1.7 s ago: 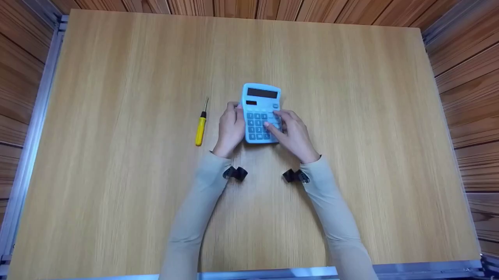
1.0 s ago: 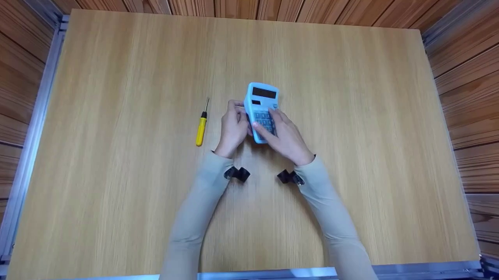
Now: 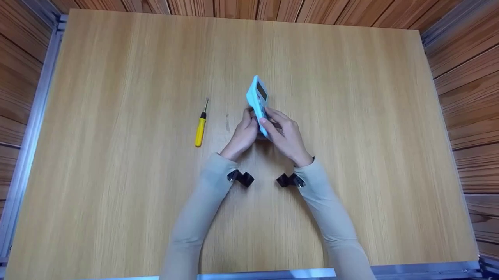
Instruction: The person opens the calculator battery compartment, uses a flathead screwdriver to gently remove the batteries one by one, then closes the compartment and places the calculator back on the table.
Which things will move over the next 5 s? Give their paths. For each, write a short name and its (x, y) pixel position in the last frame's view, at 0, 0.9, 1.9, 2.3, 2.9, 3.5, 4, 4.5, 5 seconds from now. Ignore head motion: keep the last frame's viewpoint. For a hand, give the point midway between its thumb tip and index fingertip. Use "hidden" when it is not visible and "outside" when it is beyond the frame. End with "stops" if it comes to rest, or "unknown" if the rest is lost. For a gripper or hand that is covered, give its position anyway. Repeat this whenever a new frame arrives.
light blue calculator: (258, 106) (265, 111) (265, 109) (264, 107) (265, 111) (266, 115) stops
left hand: (260, 108) (258, 106) (254, 106) (250, 105) (249, 110) (250, 113) stops
right hand: (268, 113) (278, 112) (290, 109) (291, 111) (293, 115) (291, 119) (289, 121) stops

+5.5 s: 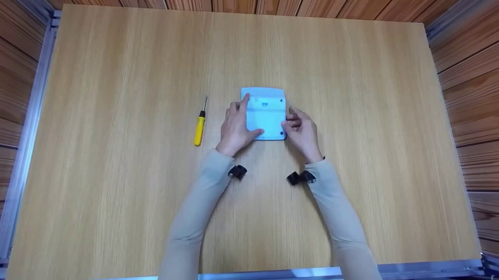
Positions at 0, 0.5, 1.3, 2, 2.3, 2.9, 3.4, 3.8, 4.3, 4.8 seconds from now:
light blue battery cover: (264, 100) (264, 100) (264, 100) (263, 100) (263, 98) (263, 96) (265, 96) (270, 96) (281, 95) (292, 99)
right hand: (290, 116) (283, 108) (269, 103) (268, 101) (269, 101) (270, 95) (272, 95) (277, 96) (289, 96) (300, 100)

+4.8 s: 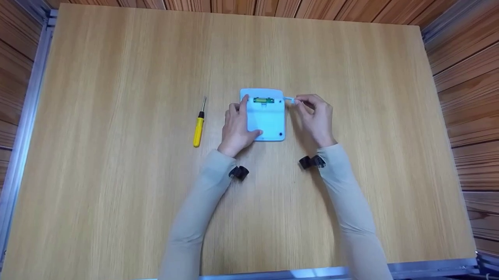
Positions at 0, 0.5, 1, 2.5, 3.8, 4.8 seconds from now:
light blue battery cover: (292, 100) (299, 107) (301, 110) stops
left hand: (258, 113) (258, 114) (258, 113) (258, 114) (258, 113) (240, 117)
right hand: (299, 101) (306, 107) (308, 110) (299, 113) (279, 117) (278, 118)

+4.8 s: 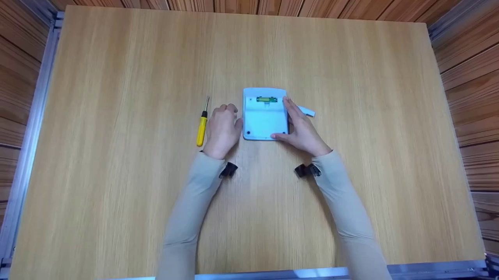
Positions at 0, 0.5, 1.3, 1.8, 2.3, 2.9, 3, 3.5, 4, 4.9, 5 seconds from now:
yellow-handled screwdriver: (203, 124) (203, 124) (203, 120) (206, 115) (220, 108) (230, 107) (231, 106) (236, 102) (236, 99) stops
left hand: (243, 116) (213, 118) (205, 122) (210, 119) (224, 111) (234, 106) (236, 106) (241, 104) (251, 102) (243, 97) (240, 99)

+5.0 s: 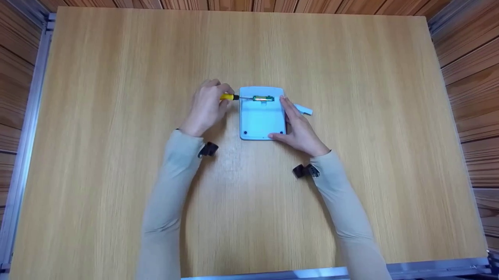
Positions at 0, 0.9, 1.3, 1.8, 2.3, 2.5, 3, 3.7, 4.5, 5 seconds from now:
yellow-handled screwdriver: (228, 97) (226, 103) (227, 99) (227, 104) (238, 110) (243, 109) (248, 108) (253, 106) (248, 101) (231, 99)
green battery: (264, 99) (264, 98) (262, 99) (262, 99) (262, 99) (262, 99) (262, 98) (262, 96) (249, 14) (249, 14)
left hand: (236, 99) (234, 103) (235, 98) (233, 104) (242, 109) (245, 109) (251, 105) (256, 103) (250, 102) (232, 104)

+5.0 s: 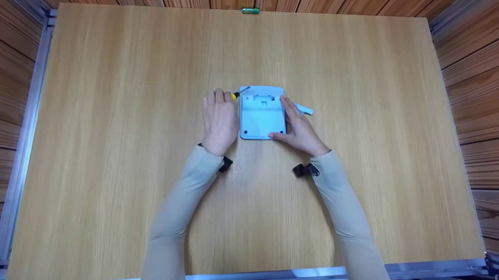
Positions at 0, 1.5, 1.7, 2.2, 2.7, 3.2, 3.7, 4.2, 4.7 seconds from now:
yellow-handled screwdriver: (232, 97) (200, 113) (200, 114) (200, 115) stops
left hand: (233, 102) (206, 111) (205, 113) (206, 114) (205, 113) (224, 103) (239, 106) (252, 106) (258, 108)

